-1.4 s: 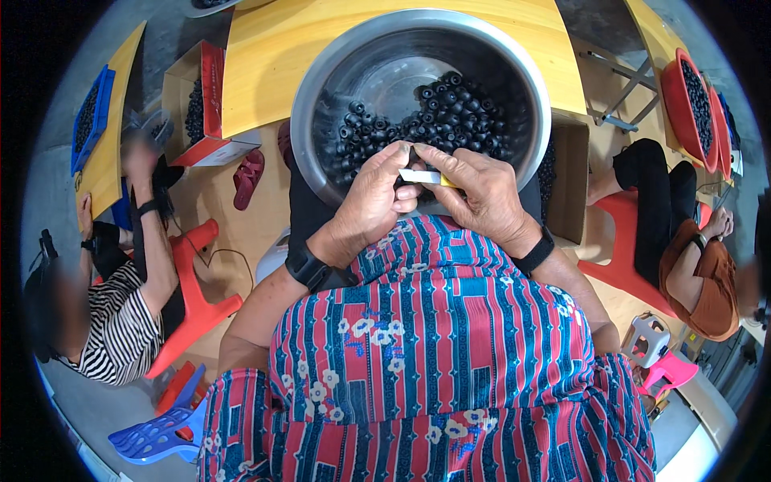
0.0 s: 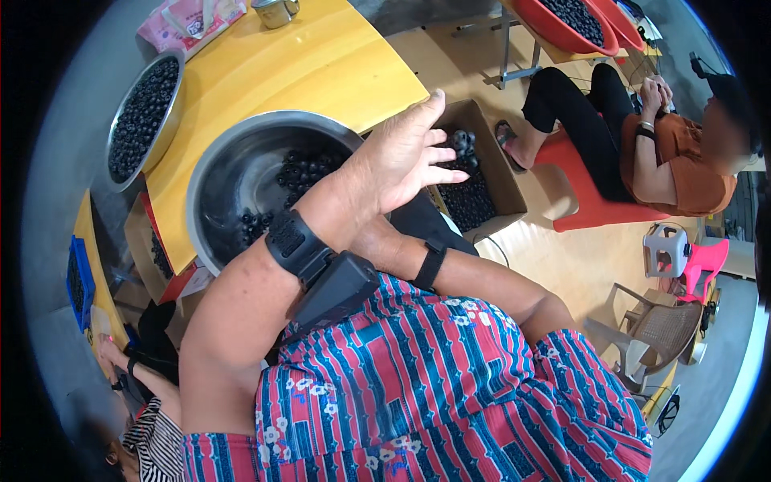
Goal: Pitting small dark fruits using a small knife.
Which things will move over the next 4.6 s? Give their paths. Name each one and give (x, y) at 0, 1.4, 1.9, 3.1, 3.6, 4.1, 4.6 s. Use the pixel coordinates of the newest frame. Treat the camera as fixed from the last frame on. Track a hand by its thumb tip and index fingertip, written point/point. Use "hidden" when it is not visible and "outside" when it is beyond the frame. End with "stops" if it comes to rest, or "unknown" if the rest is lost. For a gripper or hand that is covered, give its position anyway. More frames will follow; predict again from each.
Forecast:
small yellow-handled knife: hidden (352, 195) (341, 213) (339, 215) (332, 231) (331, 229) (332, 207)
small dark fruit: hidden (309, 220) (323, 229) (314, 229) stops
left hand: (438, 92)/(441, 111) (313, 226)/(301, 215) (328, 239)/(315, 227) (302, 228)/(320, 225) stops
right hand: (314, 237)/(302, 212) (342, 212)/(337, 195) (332, 235)/(332, 221) (333, 232)/(338, 218) (332, 240)/(337, 228) (330, 241)/(336, 226) (335, 213)/(343, 211)

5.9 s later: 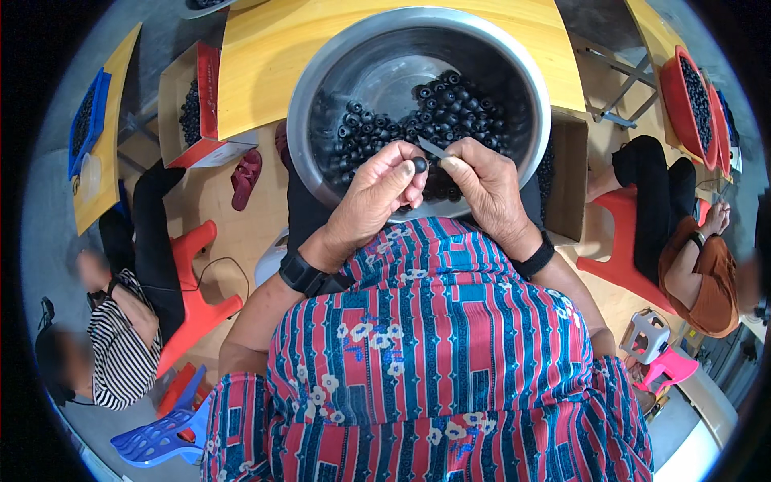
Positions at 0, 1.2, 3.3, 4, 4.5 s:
small yellow-handled knife: (442, 154) (451, 164) (448, 167) (436, 178) (435, 178)
right hand: (446, 163)/(448, 161) (432, 180)/(429, 152) (427, 184)/(428, 158) (430, 188)/(439, 175) (428, 190)/(441, 178)

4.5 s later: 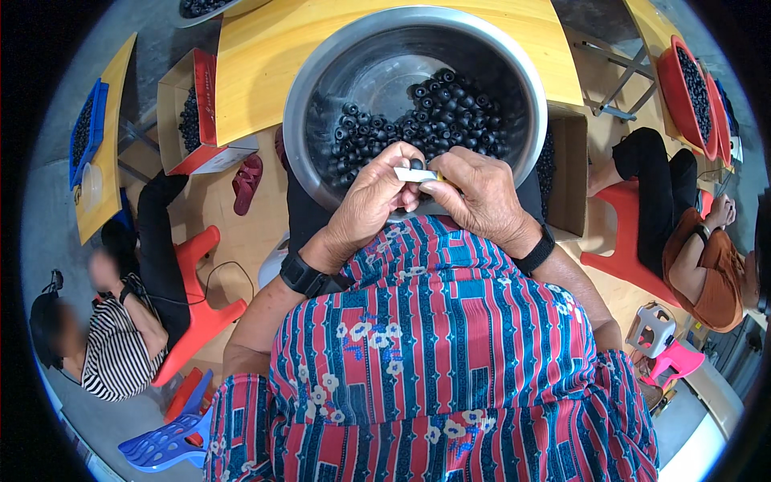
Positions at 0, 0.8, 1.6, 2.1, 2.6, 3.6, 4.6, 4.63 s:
small yellow-handled knife: (432, 176) (444, 142) (433, 172) (442, 162) (440, 178) (469, 158) (432, 174) (432, 174)
left hand: (406, 160)/(421, 171) (401, 154)/(417, 163) (401, 156)/(420, 165) (401, 155)/(423, 157) (412, 163)/(427, 161) (407, 138)/(404, 118) (399, 162)/(418, 155) (400, 162)/(418, 155)
right hand: (425, 188)/(438, 176) (441, 157)/(446, 157) (425, 183)/(437, 174) (425, 176)/(420, 148) (435, 181)/(422, 156) (448, 161)/(457, 150) (424, 185)/(440, 174) (424, 186)/(439, 175)

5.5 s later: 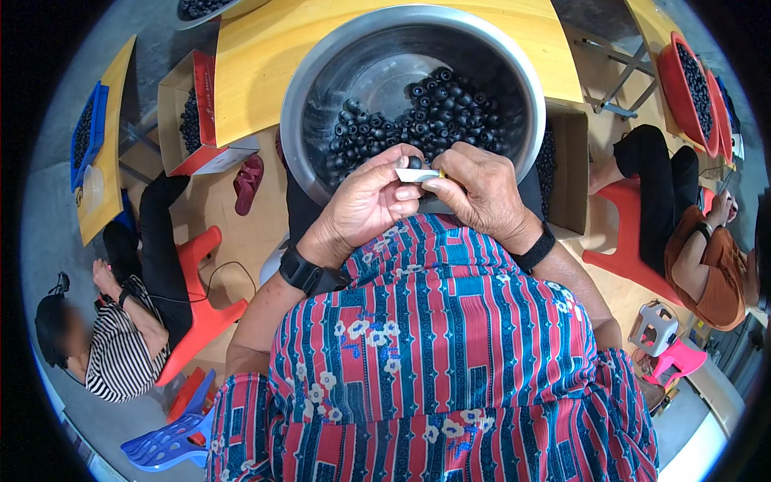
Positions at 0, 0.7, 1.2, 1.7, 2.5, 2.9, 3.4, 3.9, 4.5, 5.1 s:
small yellow-handled knife: (434, 175) (434, 174) (436, 172) (435, 172) (447, 167) (444, 167) (432, 169) (431, 169) (430, 167) (441, 132)
right hand: (425, 186)/(443, 174) (427, 186)/(440, 174) (429, 182)/(441, 171) (428, 183)/(441, 172) (425, 182)/(425, 155) (426, 180)/(420, 153) (426, 181)/(437, 168) (424, 179)/(437, 168) (422, 179)/(436, 167) (445, 145)/(449, 144)

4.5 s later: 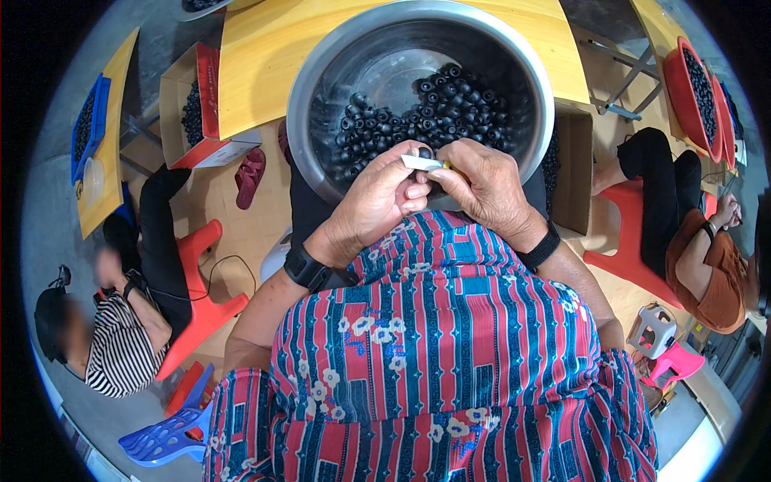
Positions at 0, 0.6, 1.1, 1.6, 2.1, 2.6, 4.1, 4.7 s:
small yellow-handled knife: (438, 165) (450, 130) (443, 161) (431, 176) (438, 162) (437, 161) (473, 116) (469, 120)
small dark fruit: (424, 153) (421, 154) (416, 158) (406, 154) (418, 148) (419, 147) hidden hidden
left hand: (413, 157)/(431, 159) (409, 148)/(426, 156) (403, 146)/(418, 149) (393, 140)/(409, 145) (405, 151)/(421, 151) (405, 153)/(424, 149) (403, 134)/(412, 136) (414, 144)/(411, 130)
right hand: (430, 177)/(443, 165) (453, 144)/(457, 143) (432, 173)/(424, 139) (426, 185)/(416, 149) (429, 175)/(437, 159) (428, 173)/(437, 159) (472, 131)/(468, 129) (468, 135)/(466, 133)

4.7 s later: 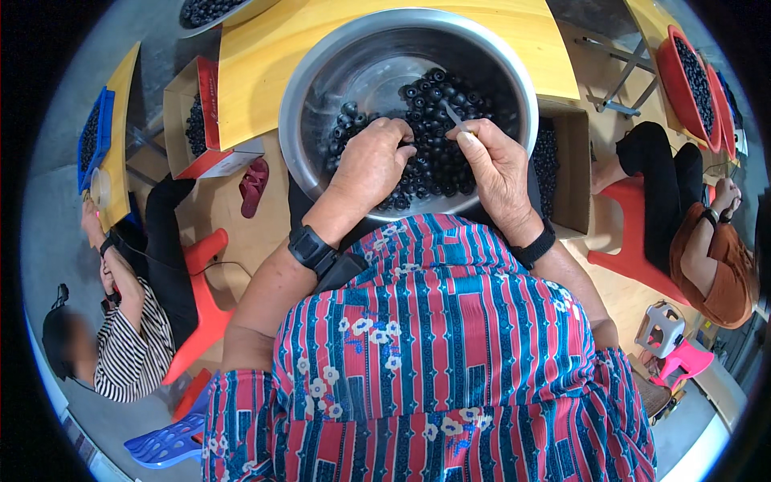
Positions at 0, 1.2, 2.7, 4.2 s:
small yellow-handled knife: (459, 123) (445, 153) (425, 170) (431, 158)
small dark fruit: hidden (423, 165) (409, 159) (405, 159)
left hand: (409, 149)/(406, 135) (408, 162)/(426, 162) (397, 158)/(415, 160) (392, 154)/(412, 155)
right hand: (458, 137)/(457, 136) (421, 178)/(424, 154) (418, 182)/(429, 168) (419, 174)/(419, 149)

